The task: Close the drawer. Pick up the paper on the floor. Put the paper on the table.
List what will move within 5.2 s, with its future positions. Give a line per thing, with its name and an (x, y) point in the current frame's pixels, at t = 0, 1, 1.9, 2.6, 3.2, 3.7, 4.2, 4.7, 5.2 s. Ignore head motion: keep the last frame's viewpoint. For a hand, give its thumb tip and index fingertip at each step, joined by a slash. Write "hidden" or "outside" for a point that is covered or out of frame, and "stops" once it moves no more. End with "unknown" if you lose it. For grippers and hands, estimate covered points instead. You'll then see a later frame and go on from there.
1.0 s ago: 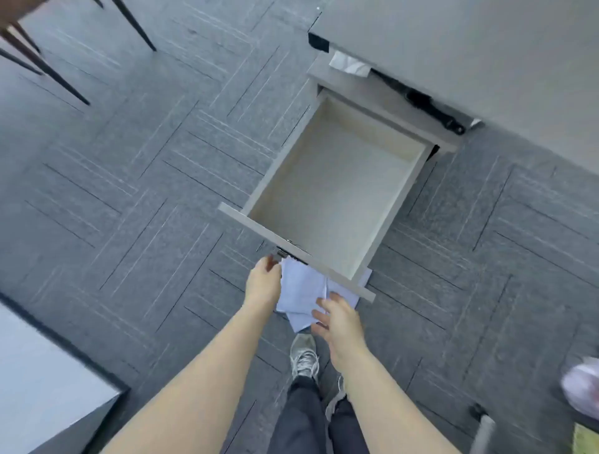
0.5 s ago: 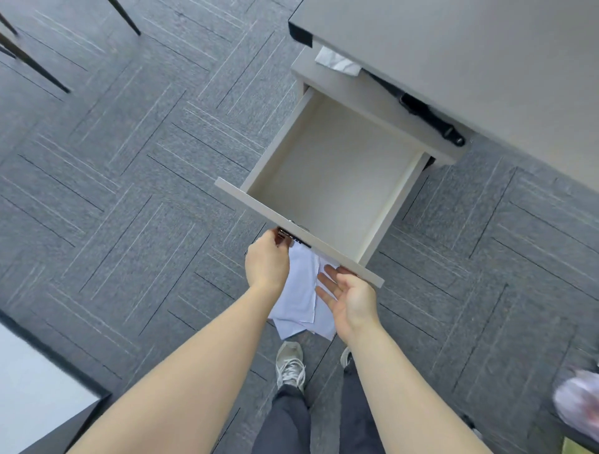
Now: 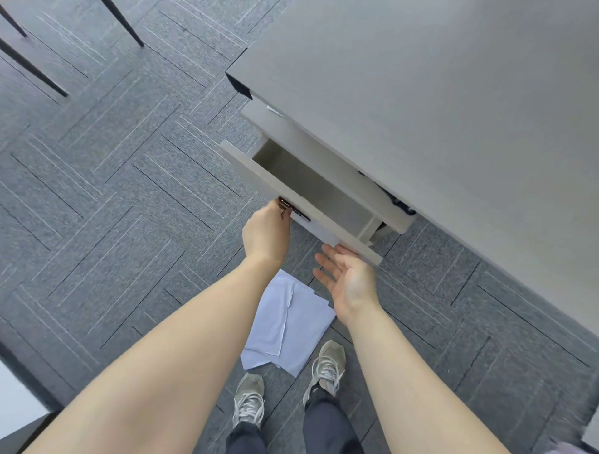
light gray wooden drawer: (307, 195) (323, 191) (336, 200) (336, 200) (336, 200) (336, 200) (336, 200) hidden hidden
stack of white paper sheets: (284, 321) (284, 321) (284, 321) (279, 305) (276, 290) (301, 122) (545, 14) (532, 5) outside
left hand: (285, 206)/(278, 212) (300, 179)/(300, 188) (223, 336)/(223, 338) (254, 311)/(249, 298) (247, 310)/(247, 303) (137, 212)/(122, 196) outside outside outside
right hand: (336, 258)/(334, 245) (357, 232)/(356, 217) (288, 353)/(288, 351) (290, 322)/(293, 326) (276, 319)/(280, 321) (274, 290)/(291, 284) outside outside outside

